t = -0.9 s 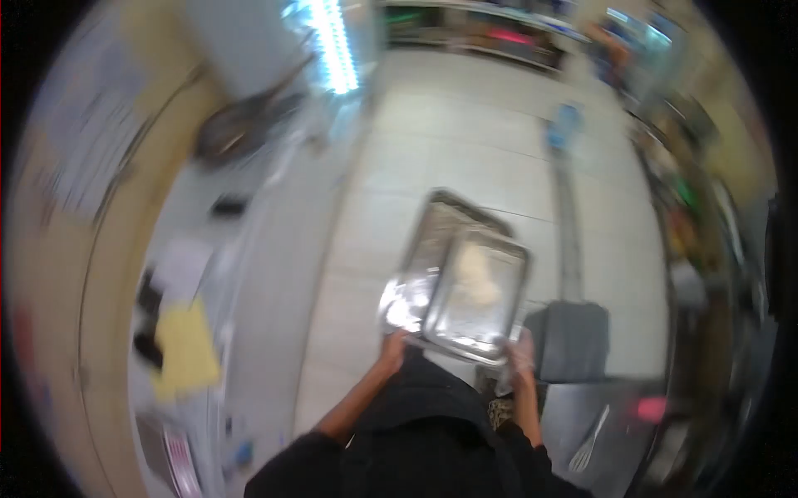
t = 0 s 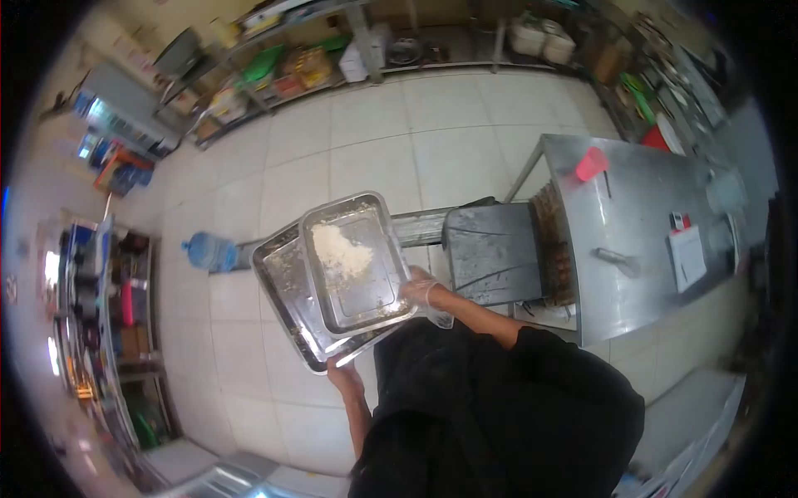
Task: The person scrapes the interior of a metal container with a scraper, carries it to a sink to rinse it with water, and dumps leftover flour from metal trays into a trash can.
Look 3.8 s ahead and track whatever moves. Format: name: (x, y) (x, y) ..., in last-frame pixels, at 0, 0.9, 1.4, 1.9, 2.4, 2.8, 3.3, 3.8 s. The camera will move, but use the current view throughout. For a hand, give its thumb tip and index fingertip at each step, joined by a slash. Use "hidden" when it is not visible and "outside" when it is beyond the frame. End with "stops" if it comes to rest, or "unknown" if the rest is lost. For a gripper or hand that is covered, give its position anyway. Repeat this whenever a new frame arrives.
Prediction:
small metal tray: (357, 263) (372, 275) (433, 275) (444, 274) (433, 290) (419, 282) (364, 293) (510, 385)
large metal tray: (319, 290) (292, 231) (297, 233) (331, 235) (335, 234) (319, 235) (361, 271) (514, 391)
left hand: (337, 357)/(339, 350) (271, 269)/(276, 263) (268, 265)/(271, 262) (288, 261)/(292, 255) (290, 261)/(294, 257) (283, 269)/(287, 263) (301, 301)/(306, 300) (434, 395)/(443, 393)
right hand: (403, 289)/(396, 282) (376, 315)/(380, 313) (416, 304)/(417, 298) (434, 298)/(433, 296) (429, 311)/(432, 313) (408, 326)/(418, 316) (383, 339)/(407, 320) (519, 458)/(523, 438)

